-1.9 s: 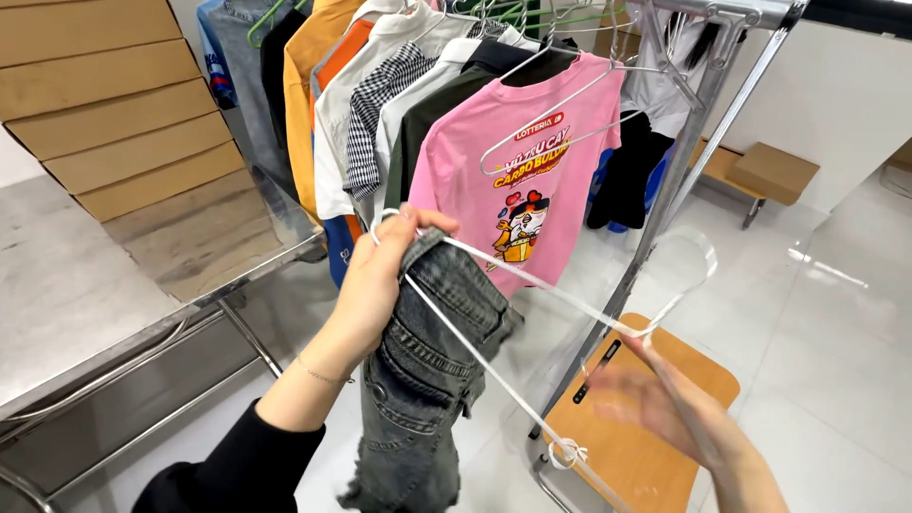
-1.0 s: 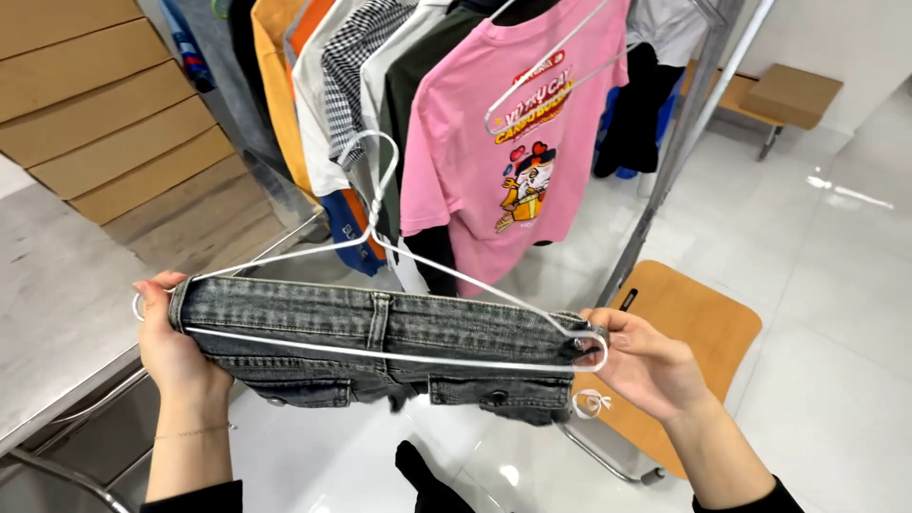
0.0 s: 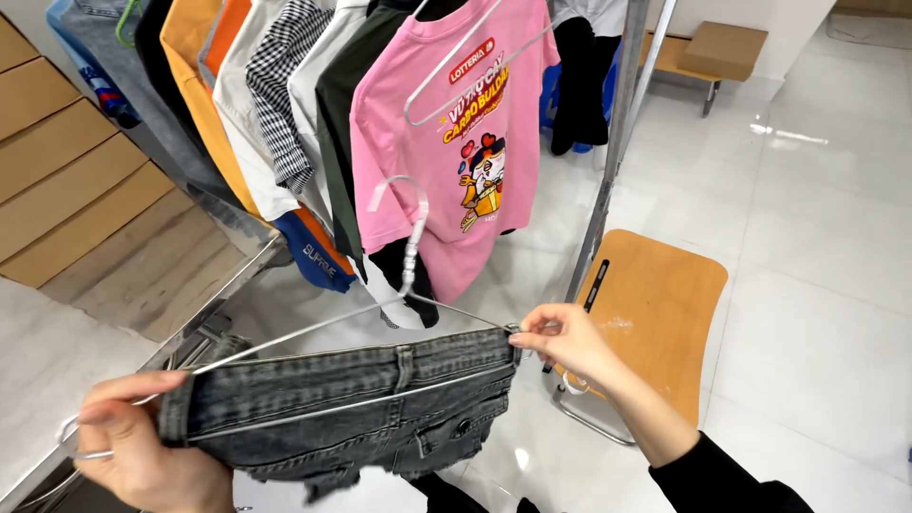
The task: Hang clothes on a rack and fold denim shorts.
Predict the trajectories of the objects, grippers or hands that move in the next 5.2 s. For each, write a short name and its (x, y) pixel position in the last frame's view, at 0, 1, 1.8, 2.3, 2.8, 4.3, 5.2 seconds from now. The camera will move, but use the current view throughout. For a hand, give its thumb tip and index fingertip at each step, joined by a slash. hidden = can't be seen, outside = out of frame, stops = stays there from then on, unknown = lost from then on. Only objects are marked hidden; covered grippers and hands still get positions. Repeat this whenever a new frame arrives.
dark gray denim shorts: (356, 413) (551, 288) (470, 199) (482, 117) (500, 138) (470, 202) (470, 202)
white wire hanger: (363, 349) (552, 258) (469, 143) (461, 18) (505, 31) hidden hidden
silver wire hanger: (482, 60) (463, 2) (496, 33) (565, 54) (541, 9) hidden hidden
left hand: (83, 403)/(176, 383) (431, 129)/(401, 110) (508, 143)/(523, 170) (547, 185)/(546, 201) (513, 178)/(524, 172) outside outside
right hand: (509, 339)/(528, 339) (565, 296)/(551, 281) (451, 172)/(462, 158) (448, 44)/(461, 19) (492, 31)/(508, 17) (347, 301)/(339, 291) (15, 424)/(16, 413)

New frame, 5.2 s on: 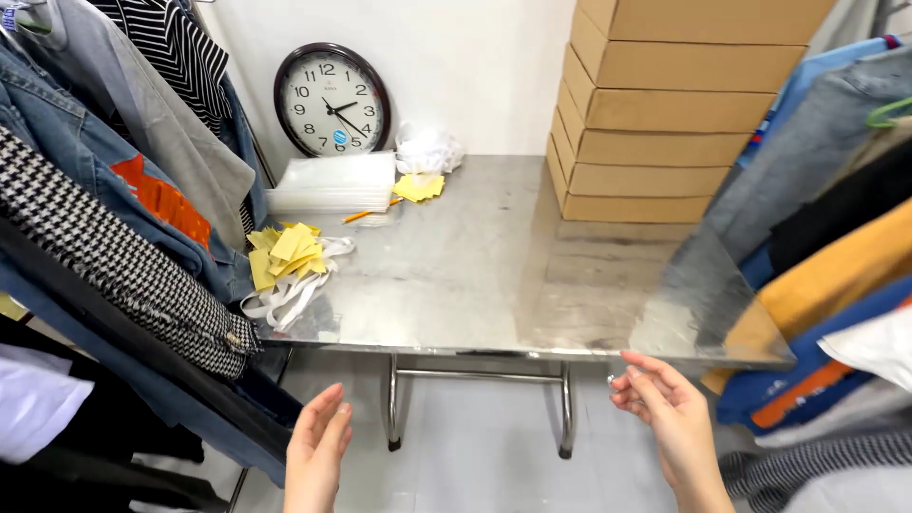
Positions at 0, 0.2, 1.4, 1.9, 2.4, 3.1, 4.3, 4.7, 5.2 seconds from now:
left hand: (344, 409)/(340, 389) (334, 321)/(309, 319) (404, 169)/(410, 172) (379, 192)/(383, 194) (432, 206)/(439, 208) (573, 221)/(580, 222) outside outside outside
right hand: (631, 373)/(623, 357) (618, 288)/(609, 278) (603, 246)/(598, 242) (558, 218)/(570, 218) (596, 249)/(596, 252) (783, 367)/(778, 370) outside outside outside

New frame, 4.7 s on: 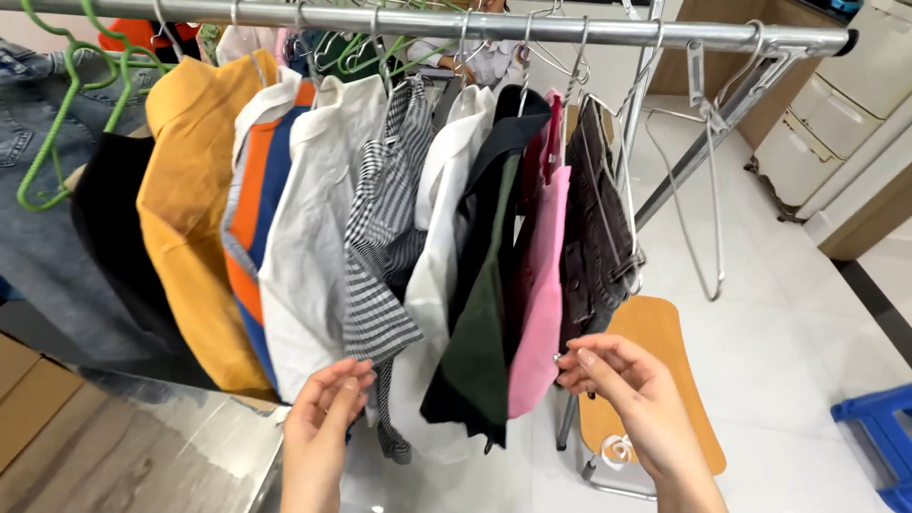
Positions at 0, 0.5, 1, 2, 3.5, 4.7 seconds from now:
dark gray denim shorts: (596, 235) (596, 235) (596, 235) (617, 281) (588, 358) outside
white wire hanger: (606, 178) (606, 178) (606, 178) (612, 176) (656, 189) hidden
left hand: (351, 382)/(355, 365) (612, 259)/(599, 232) (615, 145)/(575, 142) (663, 240)/(647, 248) (647, 265)/(613, 289) unknown
right hand: (583, 354)/(568, 350) (644, 258)/(639, 246) (652, 136)/(666, 112) (629, 115)/(614, 103) (681, 115)/(681, 142) outside

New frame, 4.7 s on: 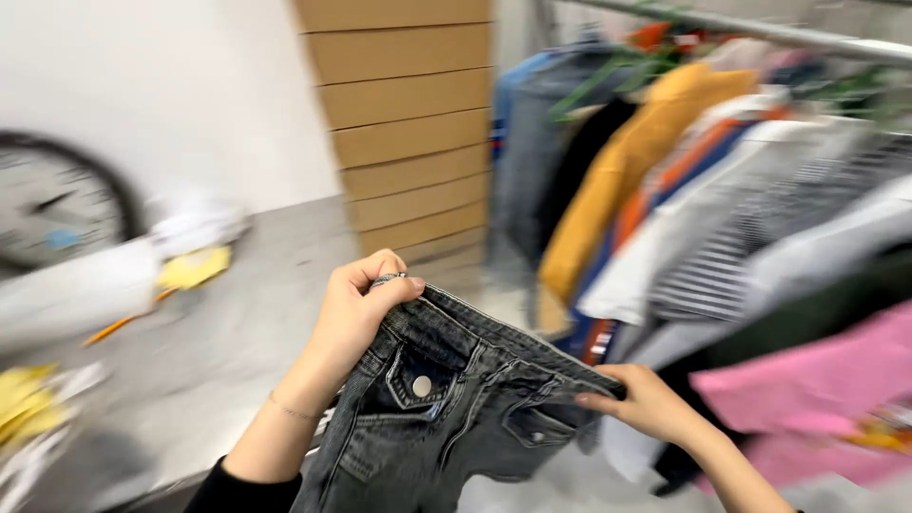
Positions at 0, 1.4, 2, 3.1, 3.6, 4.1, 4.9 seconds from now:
dark gray denim shorts: (442, 413) (347, 358) (347, 368) (352, 372) (358, 368) (339, 356) (322, 336)
left hand: (422, 284)/(376, 302) (246, 354)/(224, 360) (250, 374)/(243, 395) (320, 332)/(323, 331) (303, 357)/(302, 365) (296, 321)/(299, 337) (281, 408)/(299, 369)
right hand: (578, 401)/(578, 396) (374, 299)/(373, 282) (378, 331)/(376, 313) (401, 356)/(418, 371) (376, 314)/(398, 304) (341, 309)/(351, 307) (357, 389)/(336, 345)

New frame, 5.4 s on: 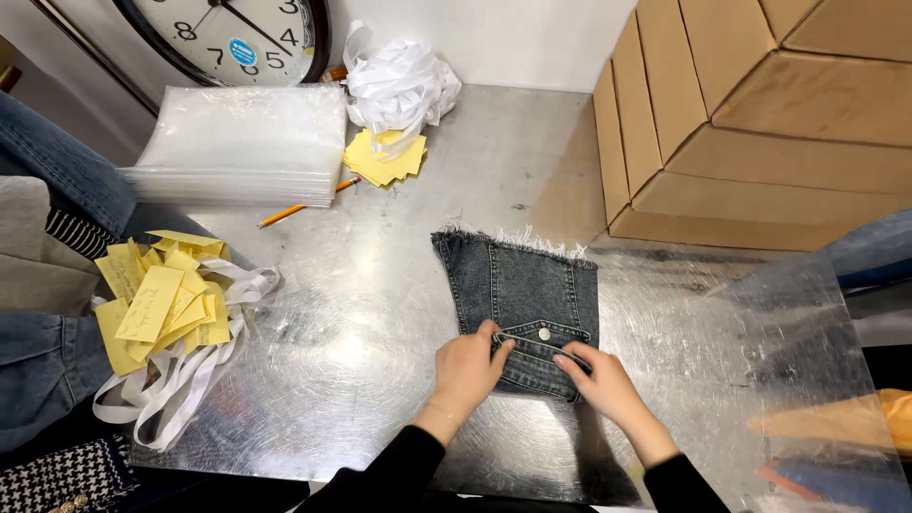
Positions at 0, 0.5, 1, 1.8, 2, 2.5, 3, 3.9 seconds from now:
dark gray denim shorts: (522, 313) (519, 300) (522, 284) (511, 309) (508, 312) (514, 334) (503, 312) (516, 215)
left hand: (510, 342)/(494, 335) (511, 372)/(523, 342) (545, 332)/(516, 305) (498, 363)/(497, 331) (491, 364)/(484, 349) (497, 362)/(515, 310) (507, 329)/(507, 283) (498, 231)/(540, 196)
right hand: (555, 359)/(555, 362) (544, 344)/(553, 341) (533, 354)/(537, 316) (524, 385)/(529, 309) (550, 371)/(530, 310) (527, 366)/(525, 335) (536, 375)/(540, 303) (585, 286)/(583, 261)

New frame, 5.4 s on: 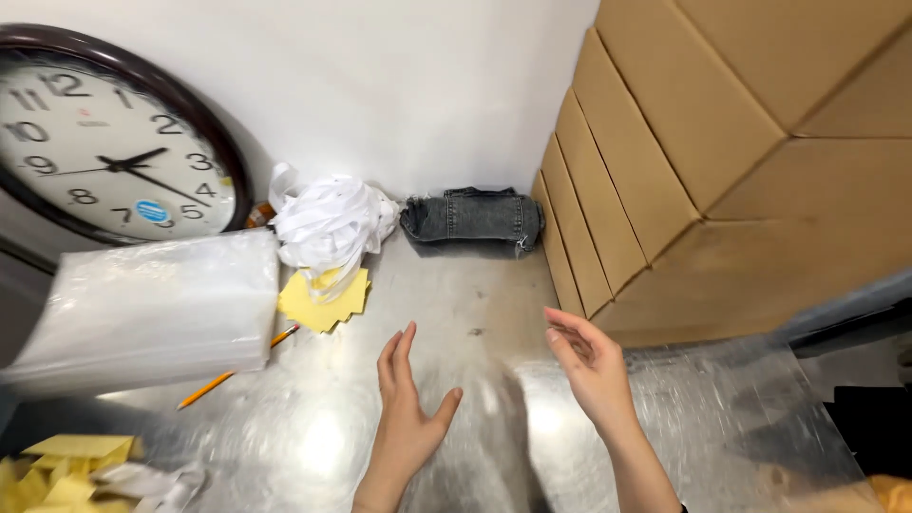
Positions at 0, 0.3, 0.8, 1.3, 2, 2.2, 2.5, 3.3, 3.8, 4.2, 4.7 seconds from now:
left hand: (455, 391)/(414, 326) (370, 455)/(353, 410) outside outside unknown
right hand: (551, 334)/(545, 313) (554, 394)/(538, 374) outside outside unknown

